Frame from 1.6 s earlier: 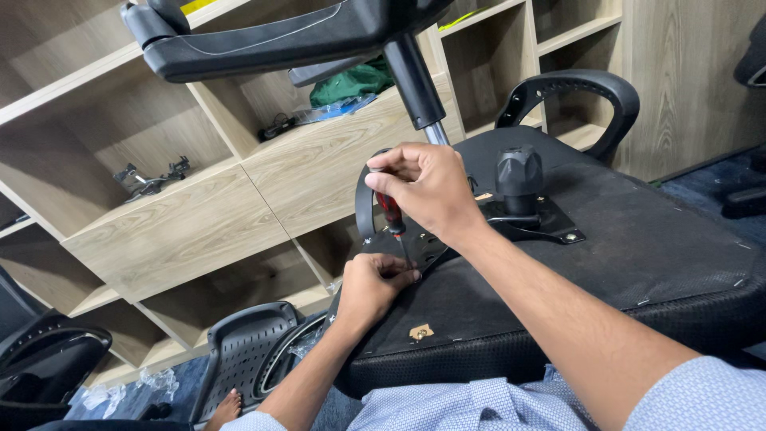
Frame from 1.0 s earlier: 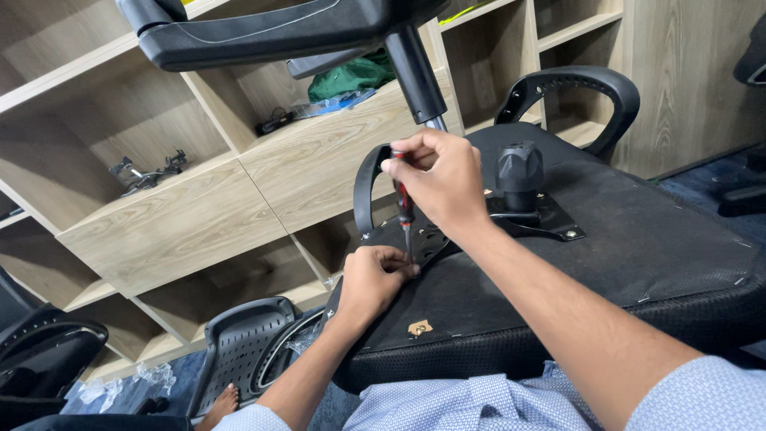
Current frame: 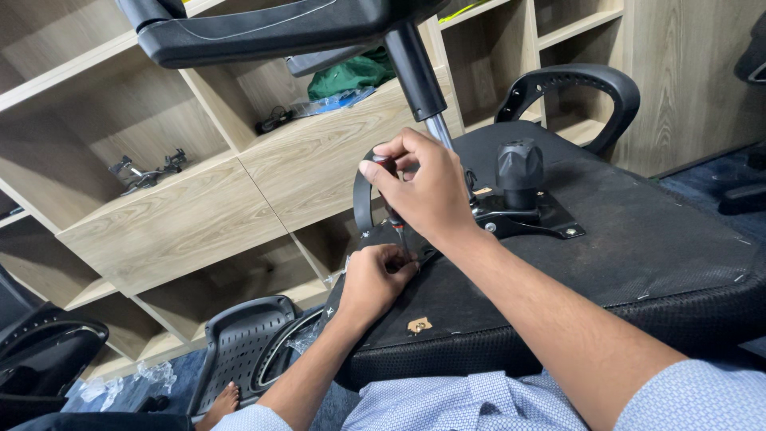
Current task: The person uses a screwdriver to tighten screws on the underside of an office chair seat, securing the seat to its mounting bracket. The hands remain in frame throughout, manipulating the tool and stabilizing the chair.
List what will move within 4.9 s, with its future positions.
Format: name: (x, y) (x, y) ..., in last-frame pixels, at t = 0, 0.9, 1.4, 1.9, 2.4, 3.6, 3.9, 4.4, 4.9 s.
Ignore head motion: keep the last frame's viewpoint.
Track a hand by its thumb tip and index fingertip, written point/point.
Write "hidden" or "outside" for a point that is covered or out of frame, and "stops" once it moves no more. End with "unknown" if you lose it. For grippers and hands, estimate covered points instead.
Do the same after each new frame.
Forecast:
right hand: (370, 171)/(382, 165) (384, 162)/(380, 151) (377, 161)/(392, 157) (366, 169)/(382, 161) (378, 163)/(377, 150) (370, 163)/(372, 154) (390, 163)/(391, 152) (373, 161)/(384, 154) (385, 164)/(380, 159)

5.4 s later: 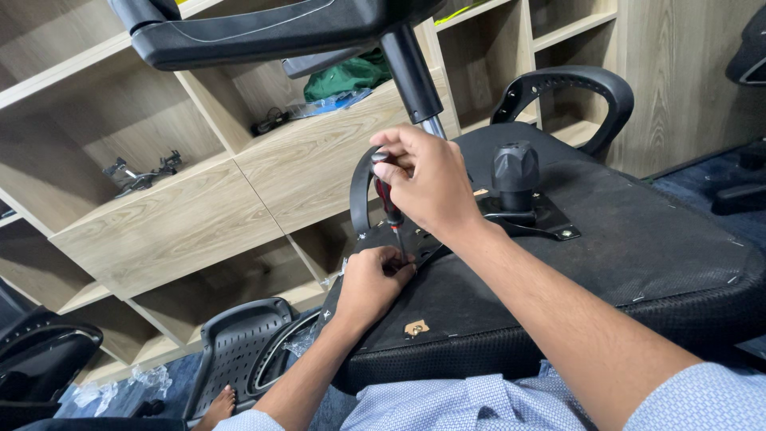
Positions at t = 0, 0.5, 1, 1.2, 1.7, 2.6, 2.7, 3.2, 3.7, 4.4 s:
right hand: (380, 166)/(375, 144) (372, 167)/(378, 154) (372, 167)/(379, 158) (379, 158)/(377, 139) (376, 165)/(380, 152) (375, 172)/(370, 161) (363, 173)/(371, 159) (371, 163)/(370, 150) (381, 155)/(380, 140) (368, 167)/(367, 152)

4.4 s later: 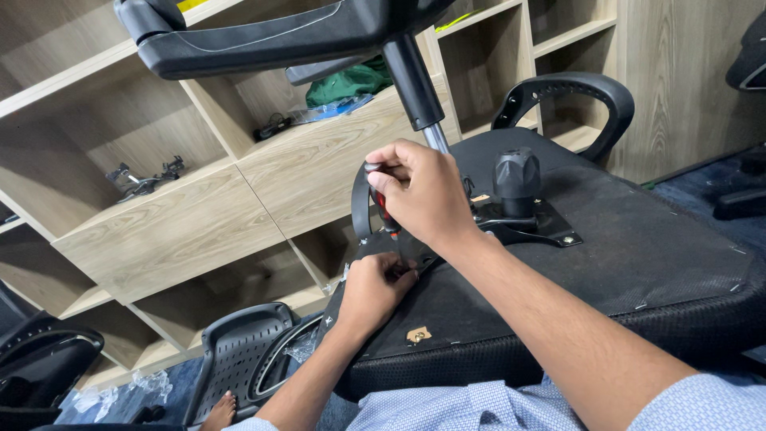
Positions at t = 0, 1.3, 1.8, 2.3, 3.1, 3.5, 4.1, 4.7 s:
right hand: (370, 176)/(368, 162) (385, 173)/(392, 162) (376, 176)/(390, 164) (366, 175)/(380, 168) (372, 173)/(373, 162) (364, 174)/(377, 170) (365, 175)/(380, 165) (353, 184)/(372, 177)

